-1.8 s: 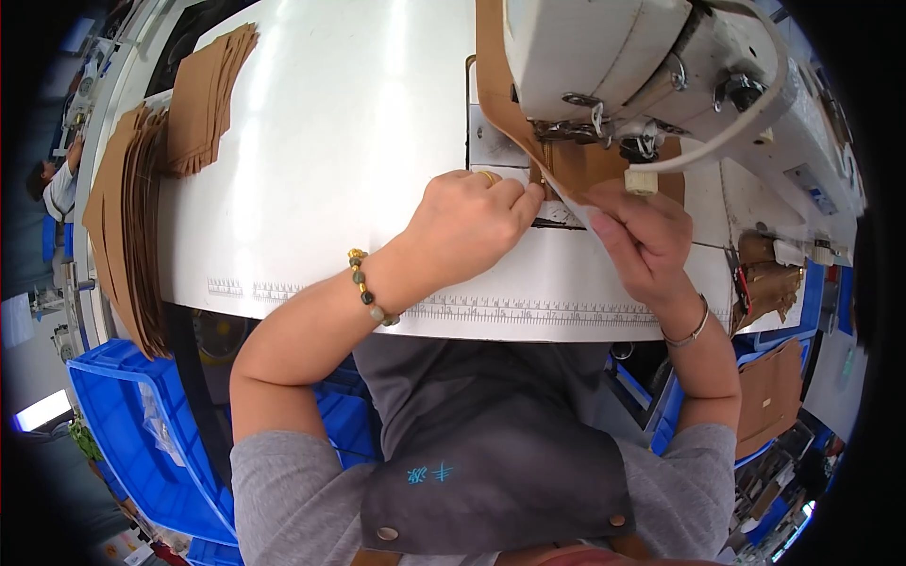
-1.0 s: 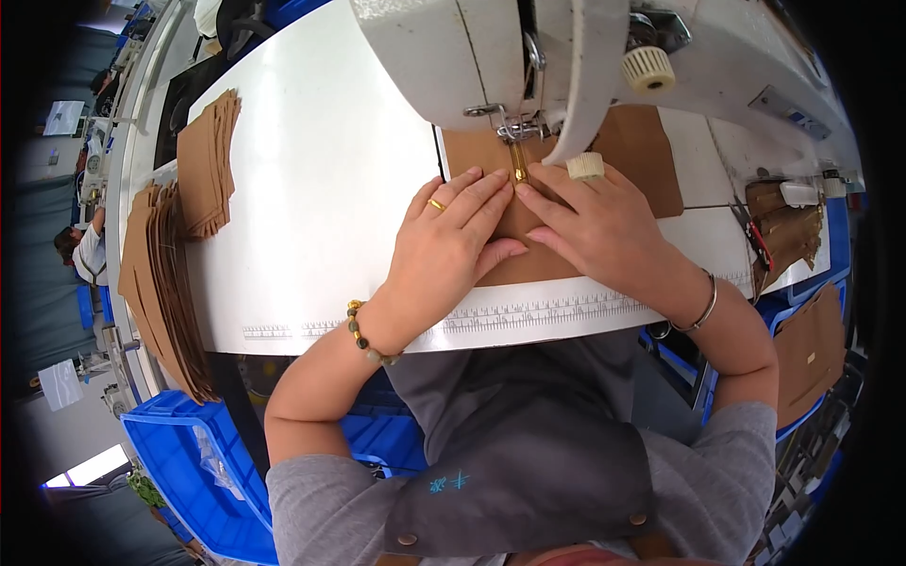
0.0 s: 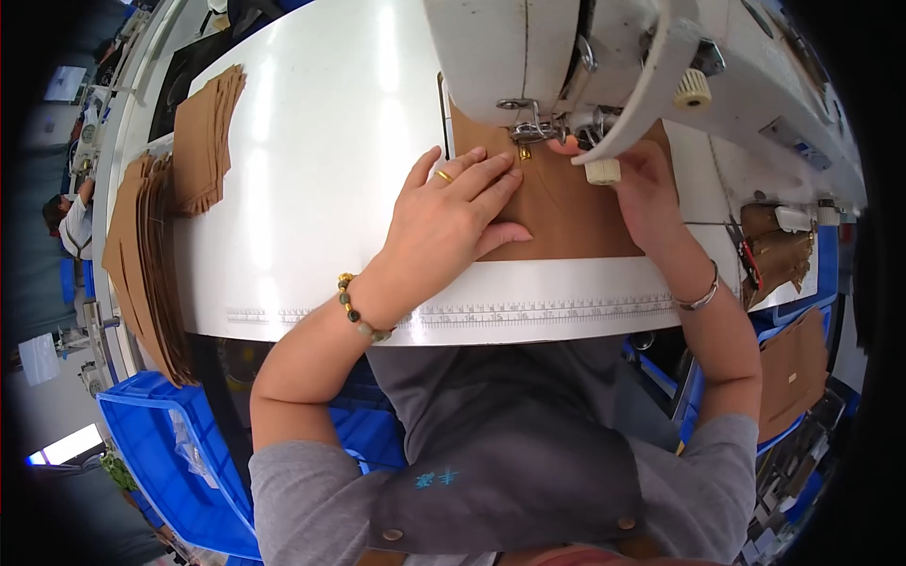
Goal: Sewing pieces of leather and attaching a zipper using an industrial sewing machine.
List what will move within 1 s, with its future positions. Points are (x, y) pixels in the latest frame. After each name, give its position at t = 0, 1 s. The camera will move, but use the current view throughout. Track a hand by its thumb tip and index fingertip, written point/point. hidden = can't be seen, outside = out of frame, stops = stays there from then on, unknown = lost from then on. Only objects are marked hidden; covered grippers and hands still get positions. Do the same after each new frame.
large brown leather panel with zipper and gold tag: (566, 205) (551, 183)
left hand: (519, 233)/(515, 172) (515, 208)/(505, 154)
right hand: (567, 175)/(558, 163) (534, 204)/(531, 155)

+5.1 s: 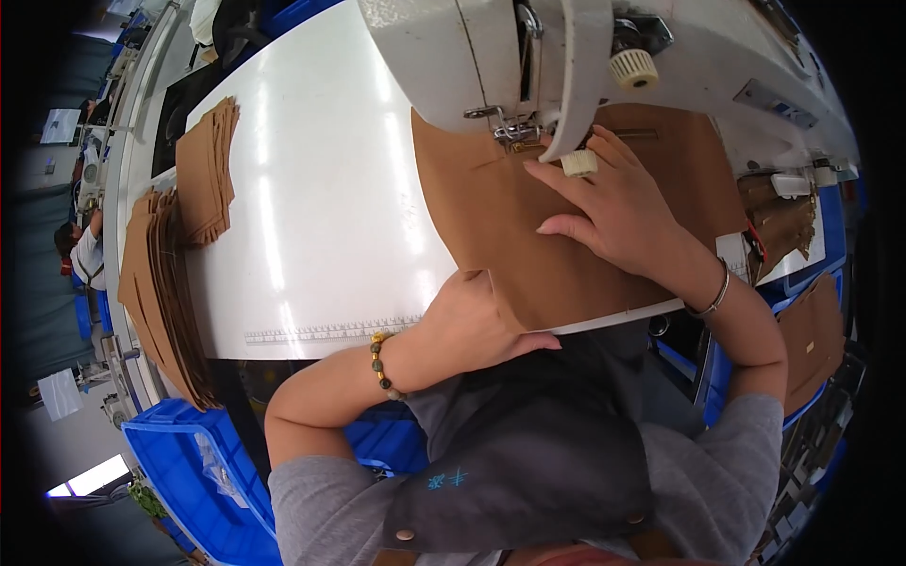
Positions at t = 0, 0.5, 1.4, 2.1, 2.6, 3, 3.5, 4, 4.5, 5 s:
large brown leather panel with zipper and gold tag: (580, 219) (581, 221) (583, 219) (578, 210) (582, 209) (578, 207) (620, 190) (612, 186) (597, 193) (565, 286)
left hand: (556, 337)/(551, 291) (520, 252)/(496, 169) (519, 242)/(492, 160) (517, 235)/(492, 152) (519, 239)/(494, 156) (520, 235)/(490, 155) (492, 205)/(497, 156) (500, 227)/(489, 160) (514, 314)/(520, 232) (494, 396)/(488, 339)
right hand: (542, 224)/(533, 161) (542, 230)/(536, 172) (530, 211)/(551, 175) (583, 125)/(586, 122) (600, 106)/(587, 99) (582, 163)/(598, 155) (371, 261)/(449, 117) (359, 342)/(360, 273) (391, 335)/(367, 226) (692, 196)/(697, 188)

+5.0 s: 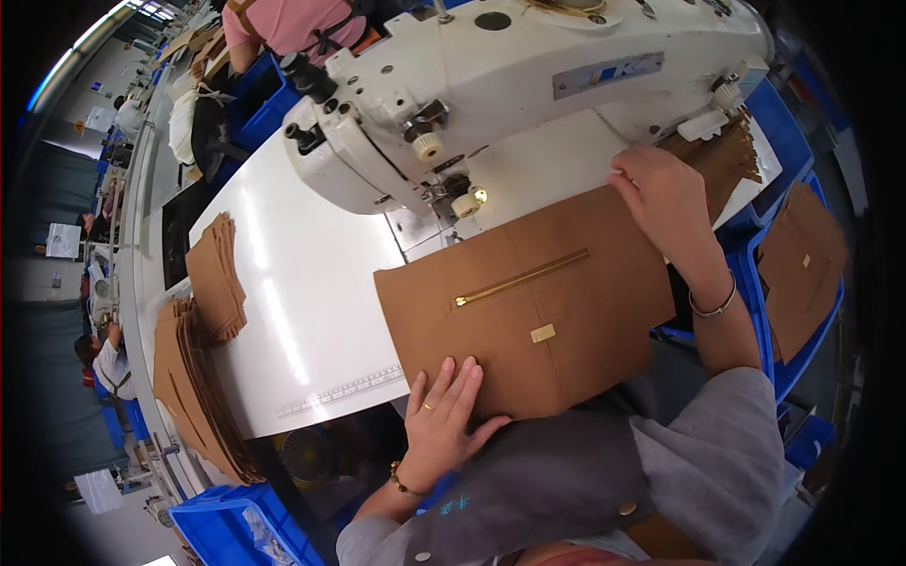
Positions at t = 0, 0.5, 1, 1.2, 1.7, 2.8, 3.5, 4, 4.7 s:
large brown leather panel with zipper and gold tag: (527, 304) (537, 305) (544, 309) (546, 305) (541, 306) (809, 228) (804, 260) stops
red-handled thread snips: (681, 188) (678, 184) (453, 269) (485, 240) (565, 167) (684, 193) stops
brown zipper strip with gold teeth: hidden hidden hidden hidden hidden hidden (732, 183) (746, 173) (634, 301)
left hand: (504, 420)/(480, 370) (489, 389)/(487, 374) (494, 384)/(494, 371) (494, 386)/(495, 372) (487, 387)/(493, 375) (392, 365)/(370, 346) (396, 358)/(378, 339) (403, 359)/(386, 340) (429, 352)/(415, 328)
right hand: (613, 185)/(615, 175) (687, 172)/(683, 160) (484, 268)/(475, 264) (505, 221)/(500, 217) (580, 173)/(568, 157) (850, 281)/(846, 284) (749, 175)/(750, 171) (766, 151)/(763, 148) (639, 262)/(633, 252)

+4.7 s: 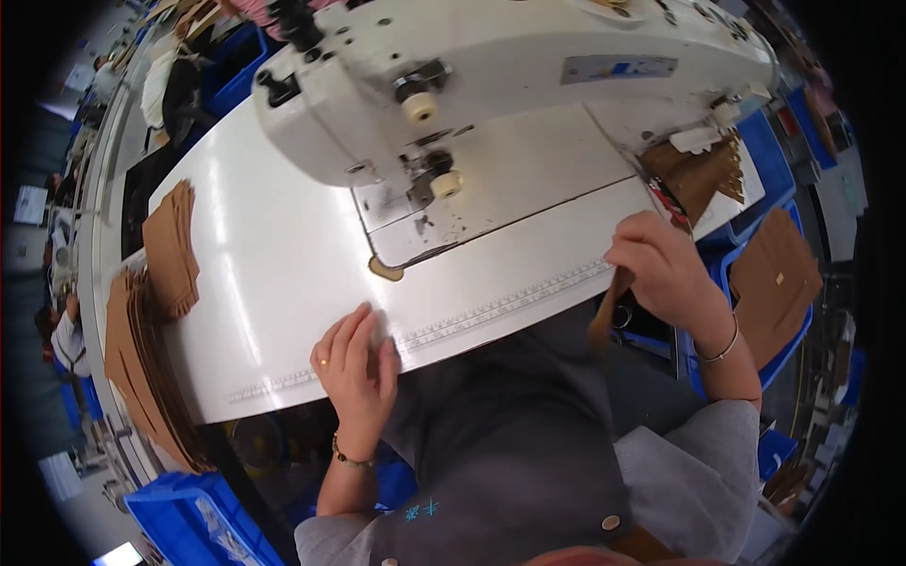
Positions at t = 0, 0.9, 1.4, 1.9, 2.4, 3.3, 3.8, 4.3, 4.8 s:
brown zipper strip with gold teeth: (609, 304) (505, 292) (505, 294) (505, 295) (505, 294) (501, 289) (500, 290) (507, 301) (527, 294)
small rectangular brown leather piece: (170, 252) (170, 252) (170, 252) (170, 252) (170, 252) (170, 252) (166, 250) (390, 290) (466, 292)
left hand: (385, 342)/(371, 315) (401, 231)/(394, 212) (374, 236)/(365, 230) (428, 240)/(414, 200) (403, 228)/(401, 190) (189, 248)/(187, 245) (163, 269)/(162, 269) (384, 335)/(389, 312) (429, 298)/(420, 289)
right hand: (615, 264)/(612, 253) (511, 277)/(492, 266) (512, 273)/(491, 263) (515, 274)/(492, 263) (513, 276)/(491, 265) (515, 269)/(484, 262) (515, 269)/(482, 261) (510, 266)/(475, 251) (476, 236)/(443, 228)

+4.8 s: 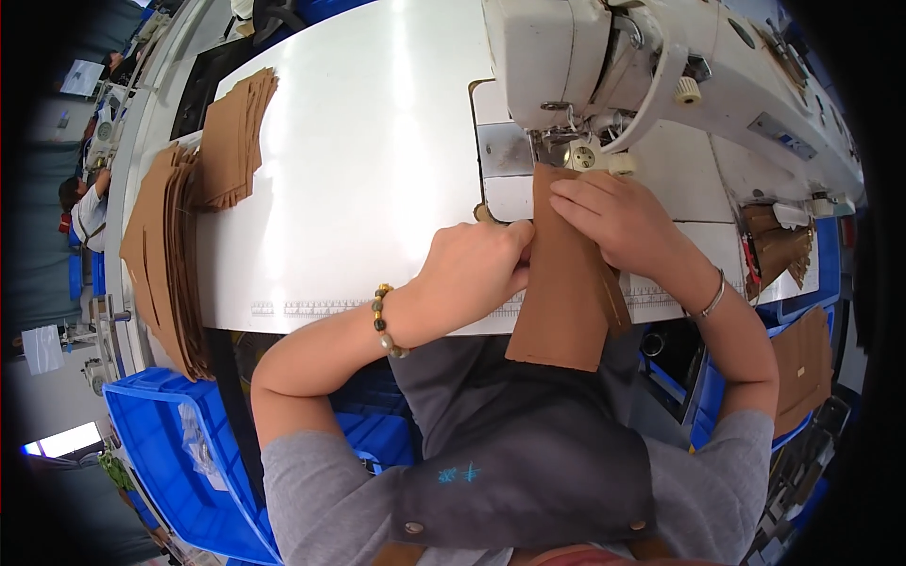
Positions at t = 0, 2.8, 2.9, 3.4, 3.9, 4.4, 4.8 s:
brown zipper strip with gold teeth: (614, 294) (579, 315) (579, 315) (580, 258) (556, 256) stops
small rectangular brown leather piece: (566, 272) (572, 228) (571, 231) (575, 233) stops
left hand: (516, 264)/(510, 252) (536, 289)/(544, 250) (542, 250)/(537, 197) (537, 254)/(536, 183) (531, 266)/(534, 184) (527, 269)/(536, 188) (526, 272)/(532, 187)
right hand: (583, 220)/(557, 200) (578, 349)/(560, 324) (576, 349)/(559, 324) (598, 256)/(583, 224) (563, 233)/(546, 211) (564, 237)/(556, 224) (556, 224)/(550, 198)

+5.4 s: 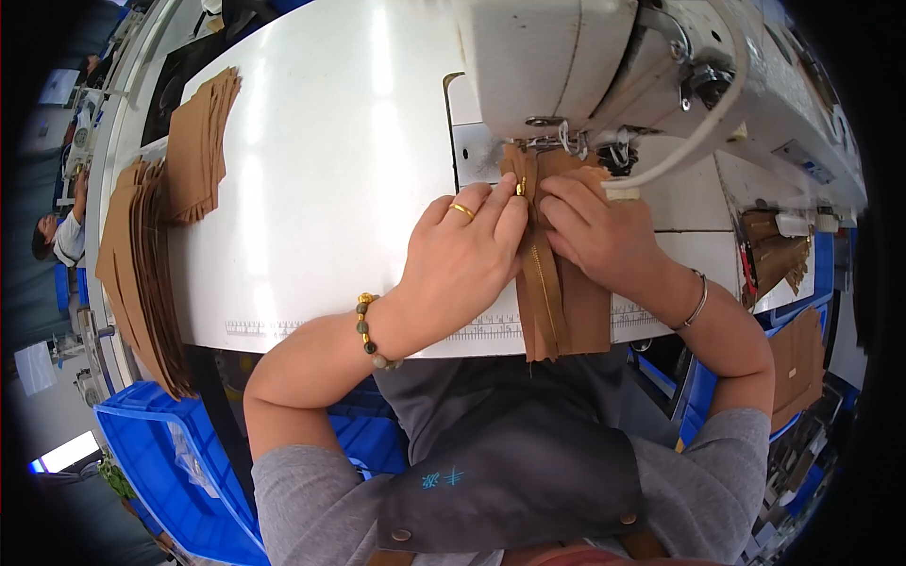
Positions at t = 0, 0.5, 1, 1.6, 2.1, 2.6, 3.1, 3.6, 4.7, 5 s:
brown zipper strip with gold teeth: (538, 266) (532, 266) (528, 258) (523, 259) (514, 266) (502, 270) (503, 269) (511, 279) (532, 265) (532, 266)
small rectangular brown leather piece: (569, 258) (566, 270) (563, 262) (564, 268) (558, 263) (542, 264) (545, 267) (553, 276) (568, 265) (569, 266)
left hand: (505, 244)/(515, 201) (504, 238)/(524, 200) (497, 225)/(521, 188) (489, 225)/(515, 184) (481, 235)/(513, 189) (466, 226)/(504, 190) (467, 232)/(504, 191) (479, 245)/(508, 201) (497, 245)/(523, 189) (498, 243)/(520, 191)
right hand: (546, 238)/(549, 207) (548, 251)/(539, 207) (537, 244)/(534, 205) (533, 248)/(539, 213) (524, 250)/(536, 217) (510, 251)/(518, 216) (512, 255)/(521, 218) (522, 262)/(530, 219) (552, 274)/(547, 206) (556, 268)/(530, 185)

